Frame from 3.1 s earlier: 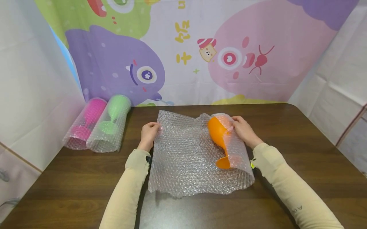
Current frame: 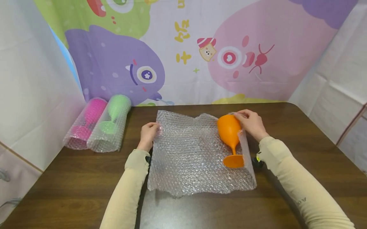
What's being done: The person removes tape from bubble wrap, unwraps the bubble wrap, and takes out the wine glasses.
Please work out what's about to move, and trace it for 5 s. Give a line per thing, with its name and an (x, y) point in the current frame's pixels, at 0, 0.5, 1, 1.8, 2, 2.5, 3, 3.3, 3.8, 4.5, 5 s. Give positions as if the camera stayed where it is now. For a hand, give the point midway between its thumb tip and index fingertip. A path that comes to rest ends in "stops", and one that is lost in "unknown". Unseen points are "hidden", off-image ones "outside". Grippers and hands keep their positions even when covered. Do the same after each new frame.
orange plastic wine glass: (231, 136) (235, 136) (237, 137) (239, 136) (239, 136) (239, 136) (239, 136) (237, 136) stops
clear bubble wrap sheet: (201, 154) (202, 154) (204, 153) (204, 153) (205, 153) (206, 153) (206, 153) (206, 152) stops
right hand: (232, 114) (238, 113) (242, 115) (249, 119) (250, 119) (252, 119) (252, 121) (251, 119) (250, 121) unknown

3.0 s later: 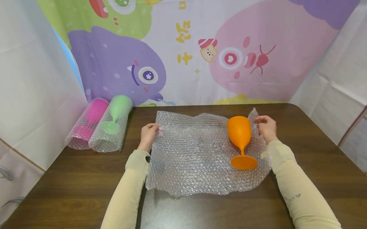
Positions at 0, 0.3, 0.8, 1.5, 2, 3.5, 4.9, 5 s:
orange plastic wine glass: (240, 137) (237, 137) (235, 137) (234, 137) (234, 137) (234, 137) (240, 128) (241, 126)
clear bubble wrap sheet: (206, 153) (206, 152) (207, 152) (207, 152) (209, 152) (210, 153) (212, 150) (212, 149)

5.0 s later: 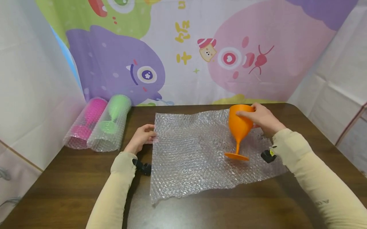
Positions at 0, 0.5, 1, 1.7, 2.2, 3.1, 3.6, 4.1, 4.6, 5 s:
orange plastic wine glass: (240, 127) (243, 124) (242, 124) (247, 119) (267, 107) (280, 105) (282, 104) stops
right hand: (238, 113) (242, 111) (243, 111) (247, 107) (266, 99) (277, 100) (279, 99) (281, 97) stops

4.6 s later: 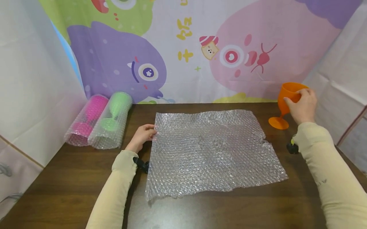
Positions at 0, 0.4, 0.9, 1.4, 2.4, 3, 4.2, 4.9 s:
left hand: (156, 128) (156, 128) (155, 126) (151, 124) (136, 114) (125, 116) (116, 123) (117, 124)
right hand: (284, 97) (284, 97) (284, 96) (285, 91) (234, 98) (207, 106) (191, 117) (182, 122)

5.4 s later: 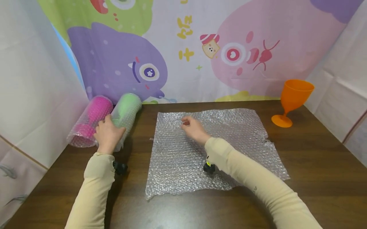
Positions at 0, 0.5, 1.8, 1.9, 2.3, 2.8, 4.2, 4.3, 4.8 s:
green wine glass in bubble wrap: (123, 120) (128, 117) (159, 119) (162, 118) (170, 118) (180, 121) (208, 135) (209, 136) (209, 142)
left hand: (118, 121) (120, 118) (146, 118) (149, 119) (156, 119) (165, 122) (200, 142) (201, 144) (201, 152)
right hand: (180, 122) (179, 123) (177, 115) (178, 113) (185, 111) (193, 108) (214, 113) (215, 115) (211, 120)

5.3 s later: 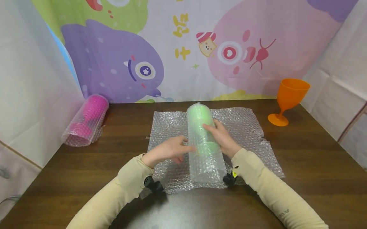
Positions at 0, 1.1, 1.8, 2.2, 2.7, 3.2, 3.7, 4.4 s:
left hand: (191, 143) (198, 120) (195, 122) (195, 123) (195, 123) (192, 122) (194, 117) (192, 103)

